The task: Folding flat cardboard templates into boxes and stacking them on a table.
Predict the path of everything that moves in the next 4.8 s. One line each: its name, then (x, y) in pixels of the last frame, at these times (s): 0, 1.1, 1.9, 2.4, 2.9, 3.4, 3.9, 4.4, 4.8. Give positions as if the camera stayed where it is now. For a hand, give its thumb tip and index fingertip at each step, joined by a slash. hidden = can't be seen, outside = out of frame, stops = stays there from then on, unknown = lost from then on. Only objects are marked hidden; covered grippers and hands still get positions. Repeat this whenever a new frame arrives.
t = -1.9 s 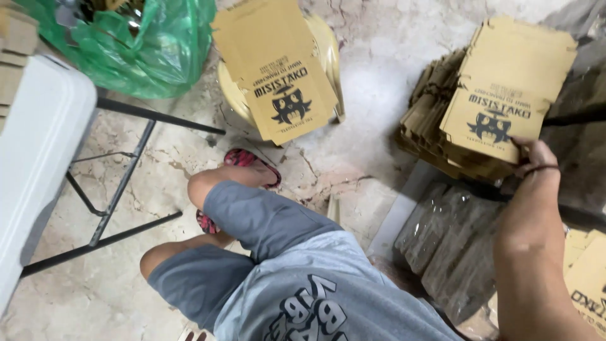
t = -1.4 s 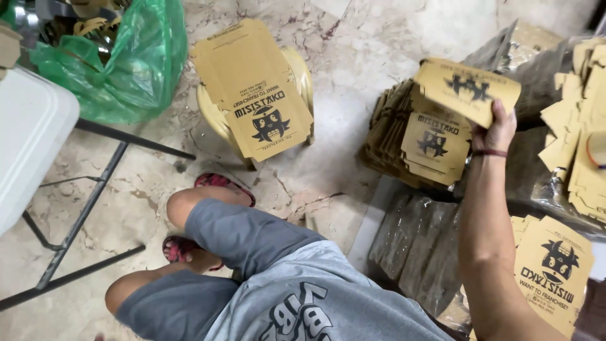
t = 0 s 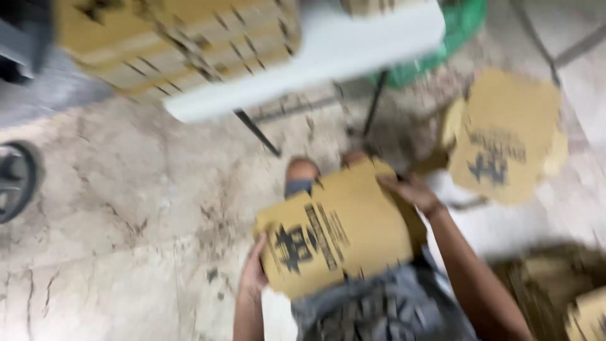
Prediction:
bundle of printed cardboard templates: (339, 229) (354, 225) (388, 240) (358, 251) (352, 225) (355, 239) (365, 252) (352, 254) (359, 269)
left hand: (272, 234)/(277, 228) (292, 239)/(273, 204) (296, 256)/(300, 221) (284, 232)/(310, 214) (258, 225)/(257, 219) (282, 241)/(260, 225) (304, 188)/(320, 214) (292, 190)/(301, 216) (277, 216)/(287, 243)
right hand: (379, 178)/(381, 173) (418, 224)/(407, 196) (452, 163)/(451, 147) (365, 162)/(359, 182) (347, 166)/(367, 163) (331, 200)/(356, 183) (324, 235)/(354, 213) (317, 235)/(339, 207) (421, 287)/(415, 277)

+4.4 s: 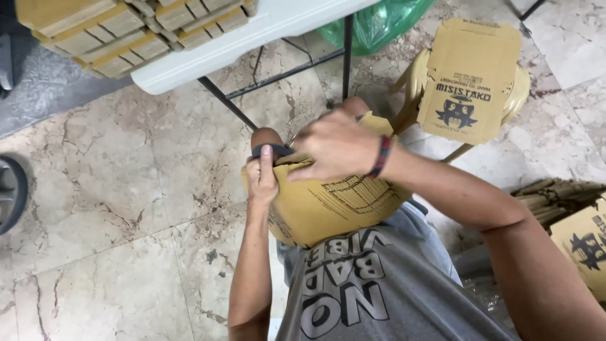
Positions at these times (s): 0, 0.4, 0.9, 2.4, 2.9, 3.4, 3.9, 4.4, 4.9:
left hand: (266, 149)/(279, 175) (252, 171)/(266, 198) (249, 178)/(265, 205) (250, 173)/(266, 200) stops
right hand: (287, 177)/(308, 152) (381, 205)/(377, 199) (377, 195)/(375, 189) (372, 204)/(349, 173) (367, 196)/(350, 174) (366, 183)/(352, 167) (362, 199)/(346, 169) (362, 191)/(348, 169) (358, 180)/(342, 167)

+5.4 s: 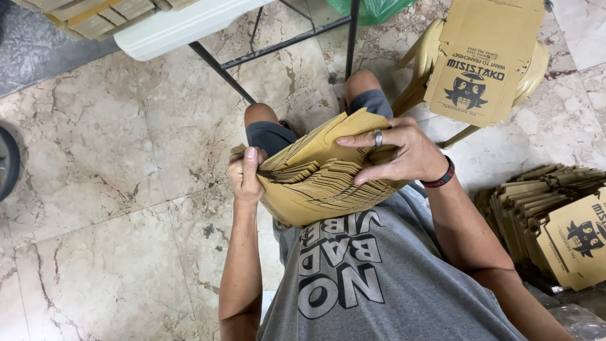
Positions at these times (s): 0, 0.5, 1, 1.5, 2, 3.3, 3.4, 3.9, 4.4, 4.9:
bundle of printed cardboard templates: (322, 172) (323, 172) (317, 171) (317, 169) (314, 170) (312, 169) (311, 170) (310, 170) (305, 169) (304, 169)
right hand: (357, 184)/(344, 144) (355, 170)/(345, 146) (361, 172)/(332, 143) (348, 180)/(333, 135) (347, 177)/(321, 146) (337, 202)/(312, 156) (329, 199)/(312, 154) (328, 187)/(314, 155) (332, 171)/(305, 151) (322, 194)/(306, 151)

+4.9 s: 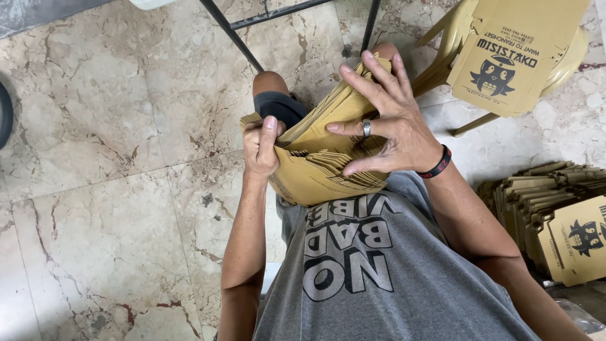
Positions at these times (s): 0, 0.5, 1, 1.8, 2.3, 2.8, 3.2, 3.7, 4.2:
bundle of printed cardboard templates: (322, 147) (323, 146) (318, 146) (322, 149) (327, 148) (334, 143) (334, 145) (343, 119) (343, 123)
left hand: (273, 120)/(265, 149) (272, 121)/(266, 150) (274, 119)/(268, 148) (275, 141)/(276, 166) (273, 151)/(275, 173) (337, 60)/(330, 85) (278, 94)/(254, 95) (263, 123)/(256, 119) (266, 149)/(258, 130)
right hand: (340, 175)/(327, 128) (338, 157)/(332, 123) (339, 188)/(319, 132) (341, 193)/(326, 153) (341, 191)/(326, 162) (374, 100)/(407, 71) (392, 119)/(425, 85) (419, 103)/(420, 90) (431, 113)/(440, 86)

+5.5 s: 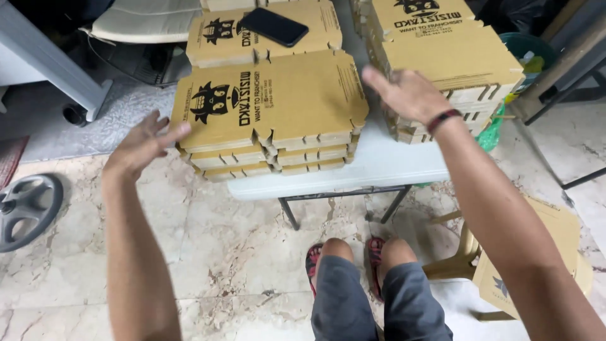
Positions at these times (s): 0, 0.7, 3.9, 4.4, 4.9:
left hand: (190, 123)/(156, 107) (200, 151)/(184, 131) unknown
right hand: (357, 80)/(384, 105) (349, 134)/(373, 141) outside outside outside

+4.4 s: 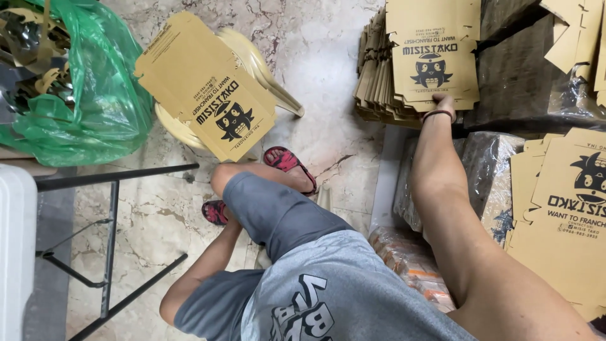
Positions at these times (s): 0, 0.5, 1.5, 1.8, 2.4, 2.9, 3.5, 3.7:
bundle of printed cardboard templates: (434, 45) (432, 30) (233, 250) (233, 275) (252, 269) (258, 271) (239, 259) (266, 288)
thin stack of printed cardboard templates: (205, 87) (205, 87) (205, 87) (205, 87) (217, 92) (205, 85) (176, 82) (181, 203)
right hand: (429, 93)/(439, 102) (452, 76)/(457, 78) (314, 187)/(302, 183) (251, 214)/(253, 207) (271, 121)/(274, 118) (254, 108)/(250, 99) (207, 70)/(199, 54) (207, 145)/(213, 143)

